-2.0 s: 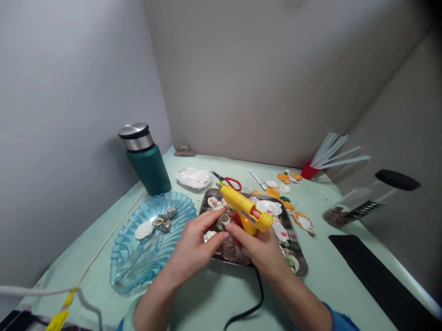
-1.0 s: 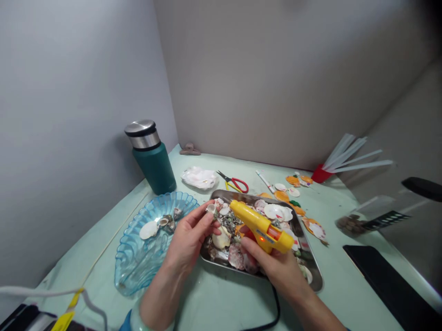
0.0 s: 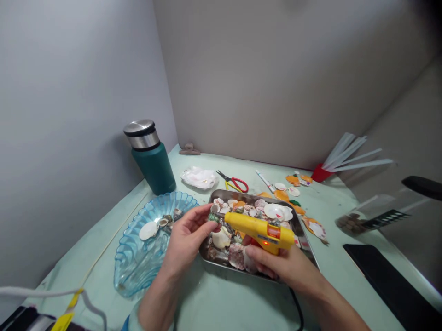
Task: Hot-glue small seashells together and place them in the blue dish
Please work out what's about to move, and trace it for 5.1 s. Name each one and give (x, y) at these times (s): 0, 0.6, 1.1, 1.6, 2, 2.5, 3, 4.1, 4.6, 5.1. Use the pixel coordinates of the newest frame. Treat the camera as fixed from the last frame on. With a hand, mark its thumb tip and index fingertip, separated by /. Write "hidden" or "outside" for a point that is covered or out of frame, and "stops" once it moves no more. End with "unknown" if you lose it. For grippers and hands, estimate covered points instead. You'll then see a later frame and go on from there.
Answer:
yellow hot glue gun: (261, 231) (267, 229) (268, 231) (261, 241) (258, 249) (260, 250) (258, 249) (267, 239) stops
green turban shell: (214, 213) (219, 220) (218, 222) (210, 213) (212, 213) (211, 212) (214, 215) (219, 219) (219, 222) (219, 223)
left hand: (217, 220)/(215, 207) (218, 227)/(218, 210) (217, 228)/(219, 213) (213, 222)/(208, 207) (215, 223)/(211, 209) (213, 220)/(210, 206) (215, 224)/(211, 205) (215, 227)/(216, 208) (215, 229)/(219, 213) (216, 227)/(222, 214)
right hand: (245, 247)/(245, 250) (257, 249)/(253, 249) (257, 251)/(252, 253) (246, 252)/(247, 253) (245, 254)/(245, 252) (248, 254)/(248, 251) (247, 254)/(246, 252) (250, 253)/(249, 254) (253, 257)/(249, 259) (252, 257)/(249, 261)

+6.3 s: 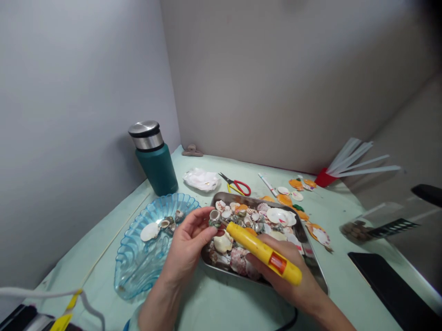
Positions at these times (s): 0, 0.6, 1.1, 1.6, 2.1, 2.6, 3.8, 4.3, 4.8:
yellow hot glue gun: (264, 252) (258, 261) (255, 267) (264, 263) (268, 260) (274, 252) (297, 238) stops
green turban shell: (215, 218) (216, 219) (217, 221) (219, 222) (215, 218) (161, 210) hidden hidden hidden
brown speckled turban shell: (166, 223) (166, 223) (166, 223) (166, 223) (166, 223) (166, 223) hidden hidden (169, 213)
left hand: (217, 227)/(213, 211) (217, 227)/(213, 212) (217, 228)/(216, 215) (217, 228)/(217, 212) (216, 225)/(214, 211) (165, 214)/(162, 208) (167, 220)/(172, 219) (167, 218)/(170, 218) (165, 212)/(168, 212)
right hand: (250, 257)/(249, 253) (253, 267)/(250, 252) (252, 271)/(249, 246) (258, 268)/(252, 260) (257, 261)/(252, 256) (258, 253)/(255, 246) (277, 241)/(277, 238) (276, 241)/(278, 242) (276, 243)/(276, 239)

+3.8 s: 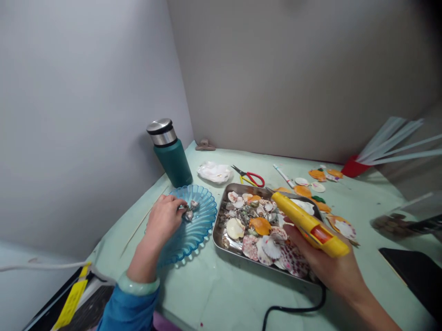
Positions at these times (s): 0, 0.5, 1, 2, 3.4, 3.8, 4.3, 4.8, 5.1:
yellow hot glue gun: (309, 225) (308, 225) (308, 226) (280, 219) (321, 221) stops
brown speckled turban shell: hidden hidden (185, 202) (251, 242) (186, 207) stops
left hand: (183, 208)/(187, 207) (183, 205)/(186, 206) (181, 200)/(184, 200) (245, 233)/(252, 236) (175, 218)/(176, 220) (166, 216)/(166, 218) (181, 218)/(185, 220) (183, 212)/(185, 215) (188, 213)/(188, 217)
right hand: (288, 228)/(288, 225) (287, 228)/(290, 229) (286, 229)/(287, 226) (257, 230)/(255, 227) (293, 222)/(292, 221) stops

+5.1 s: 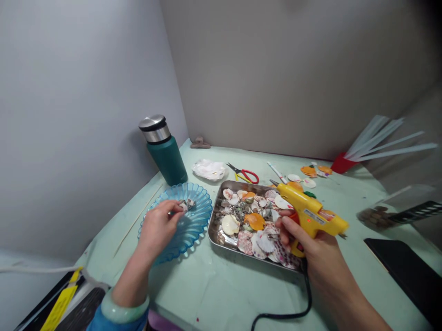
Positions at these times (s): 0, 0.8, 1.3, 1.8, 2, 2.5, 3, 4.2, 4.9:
yellow hot glue gun: (310, 212) (283, 235) (281, 239) (281, 235) (280, 234) (279, 231) (282, 231) (272, 248) (277, 241)
gray turban shell: (182, 208) (229, 206) (231, 208) (230, 211) (230, 211) (232, 212) (228, 207) stops
left hand: (182, 212)/(183, 215) (227, 203)/(231, 196) (227, 207)/(231, 198) (226, 209)/(232, 201) (226, 210)/(231, 204) (229, 212)/(230, 206) (227, 209)/(226, 199) stops
right hand: (283, 218)/(283, 216) (260, 244)/(257, 241) (258, 249)/(255, 247) (258, 249)/(253, 251) (260, 248)/(254, 250) (260, 245)/(254, 249) (260, 242)/(255, 247) (254, 244)/(254, 246) (255, 242)/(257, 250)

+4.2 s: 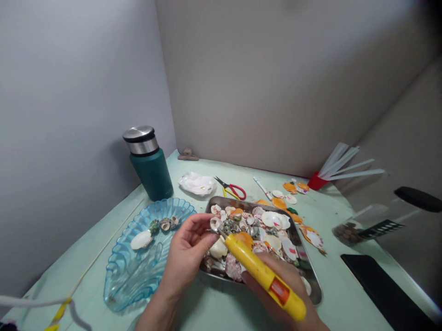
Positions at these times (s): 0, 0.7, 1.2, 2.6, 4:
yellow hot glue gun: (264, 276) (270, 267) (272, 266) (281, 254) (302, 243)
gray turban shell: (215, 224) (216, 226) (216, 227) (215, 231) (162, 238)
left hand: (217, 233)/(213, 219) (219, 234)/(215, 220) (219, 234)/(214, 221) (215, 234)/(219, 220) (161, 231)/(162, 231)
right hand: (246, 271)/(246, 273) (247, 269)/(249, 278) (249, 270)/(250, 280) (264, 273)/(260, 271) (276, 258)/(274, 252)

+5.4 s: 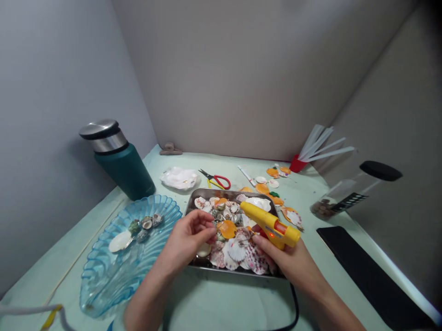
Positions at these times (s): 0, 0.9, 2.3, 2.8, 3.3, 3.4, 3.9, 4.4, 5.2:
yellow hot glue gun: (270, 225) (253, 225) (251, 249) (255, 237) (249, 247) (247, 248) (247, 248) (246, 247) hidden
tiny pale shell: (215, 223) (229, 241) (209, 221) (204, 214) (194, 212) (193, 212) (193, 210) (190, 212) (196, 213)
left hand: (220, 227)/(213, 223) (231, 243)/(227, 241) (210, 221)/(205, 222) (205, 217)/(201, 219) (193, 212)/(190, 214) (192, 212)/(189, 214) (190, 211)/(188, 214) (189, 212)/(187, 214) (195, 214)/(193, 216)
right hand: (253, 237)/(252, 232) (234, 242)/(236, 238) (240, 255)/(237, 249) (250, 247)/(244, 243) (260, 258)/(253, 240) (256, 255)/(253, 240) (229, 205)/(230, 212) (265, 260)/(259, 249) (232, 216)/(234, 220)

